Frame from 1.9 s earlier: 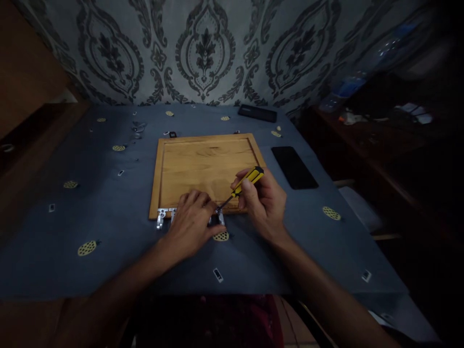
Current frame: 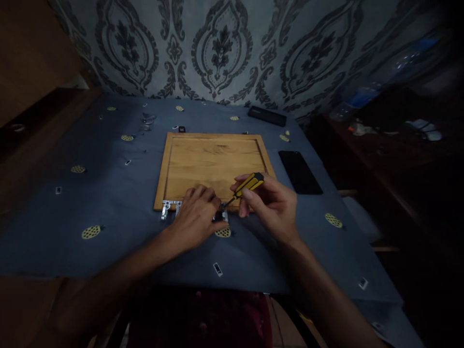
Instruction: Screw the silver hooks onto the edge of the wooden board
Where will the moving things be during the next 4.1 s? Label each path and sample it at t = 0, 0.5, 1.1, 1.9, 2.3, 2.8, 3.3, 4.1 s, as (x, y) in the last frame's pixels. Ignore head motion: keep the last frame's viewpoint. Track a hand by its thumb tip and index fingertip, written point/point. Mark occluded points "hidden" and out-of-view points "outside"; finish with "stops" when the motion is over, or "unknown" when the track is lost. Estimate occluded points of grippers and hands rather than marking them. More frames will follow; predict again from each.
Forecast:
left hand: (227, 222)/(220, 209) (227, 225)/(219, 208) (226, 225)/(219, 208) (207, 244)/(216, 234) (198, 247)/(215, 220) (205, 239)/(211, 233) (200, 235)/(209, 233) (200, 235)/(204, 238)
right hand: (241, 187)/(235, 181) (251, 183)/(246, 177) (239, 188)/(235, 184) (238, 185)/(238, 192) (238, 187)/(240, 193) stops

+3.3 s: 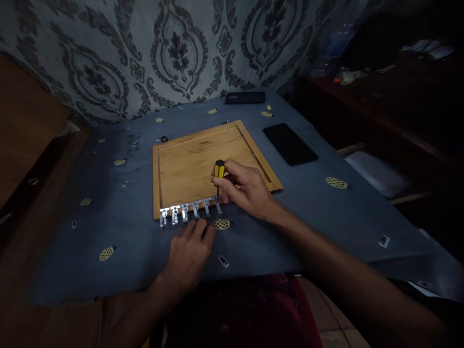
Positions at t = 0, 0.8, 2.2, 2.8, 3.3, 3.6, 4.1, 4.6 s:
left hand: (201, 234)/(211, 230) (200, 234)/(204, 236) (206, 215)/(201, 203) (205, 237)/(213, 232) (202, 237)/(210, 238) (201, 247)/(212, 246) (195, 248)/(209, 247) (197, 236)/(209, 242)

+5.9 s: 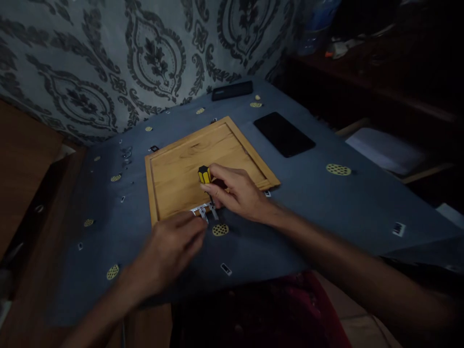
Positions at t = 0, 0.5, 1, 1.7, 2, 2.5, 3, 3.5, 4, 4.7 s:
left hand: (200, 230)/(207, 237) (212, 203)/(214, 207) (215, 208)/(212, 204) (214, 205)/(214, 206) (211, 205)/(214, 208) (211, 202)/(217, 206) (211, 205)/(217, 208) (204, 202)/(214, 204) (221, 221)/(213, 204) (220, 221)/(210, 208)

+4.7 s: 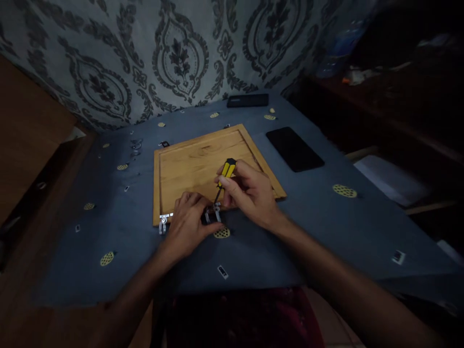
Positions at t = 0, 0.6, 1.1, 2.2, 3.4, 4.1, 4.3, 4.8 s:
yellow and black screwdriver: (225, 176) (235, 186) (265, 222) (255, 228) (263, 227) stops
right hand: (217, 178)/(227, 186) (228, 183)/(232, 185) (271, 222)/(274, 216) (266, 233)/(255, 227) (231, 246)/(220, 249) (214, 211)/(215, 206) (212, 210)/(214, 205) (209, 211)/(214, 203)

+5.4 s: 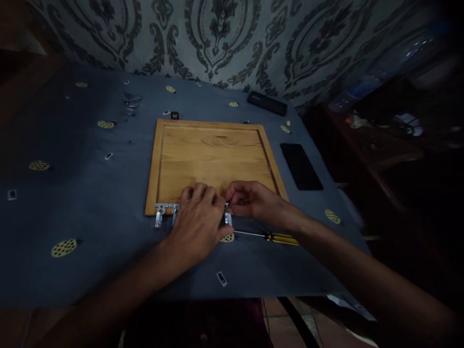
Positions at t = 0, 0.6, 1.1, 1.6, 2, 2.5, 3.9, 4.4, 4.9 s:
yellow and black screwdriver: (271, 237) (271, 237) (270, 235) (288, 236) (327, 220) (302, 217) (285, 211) (273, 199) (262, 198)
right hand: (221, 215)/(227, 202) (246, 204)/(248, 202) (292, 246)/(283, 230) (313, 248)/(310, 239) (359, 222)/(366, 217) (322, 218)/(329, 211) (297, 209)/(303, 194) (273, 195)/(282, 188) (258, 195)/(257, 180)

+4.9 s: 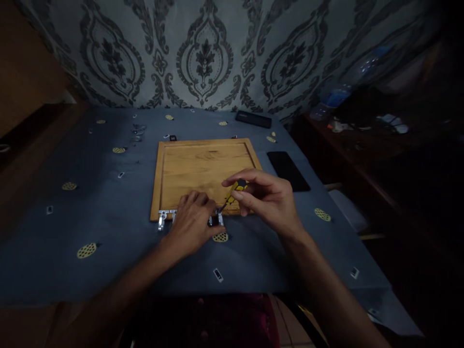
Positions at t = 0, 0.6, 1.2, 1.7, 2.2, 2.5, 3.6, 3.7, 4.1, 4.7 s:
yellow and black screwdriver: (233, 194) (235, 196) (238, 198) (243, 195) (236, 195) (238, 200) (241, 199) (247, 195) (239, 197) (238, 199)
right hand: (229, 192)/(228, 182) (230, 196)/(237, 186) (235, 196)/(244, 190) (240, 188)/(250, 187) (239, 192)/(234, 178) (234, 201)/(241, 192) (237, 197)/(247, 191) (244, 191)/(252, 189) (235, 194)/(245, 191) (232, 198)/(241, 193)

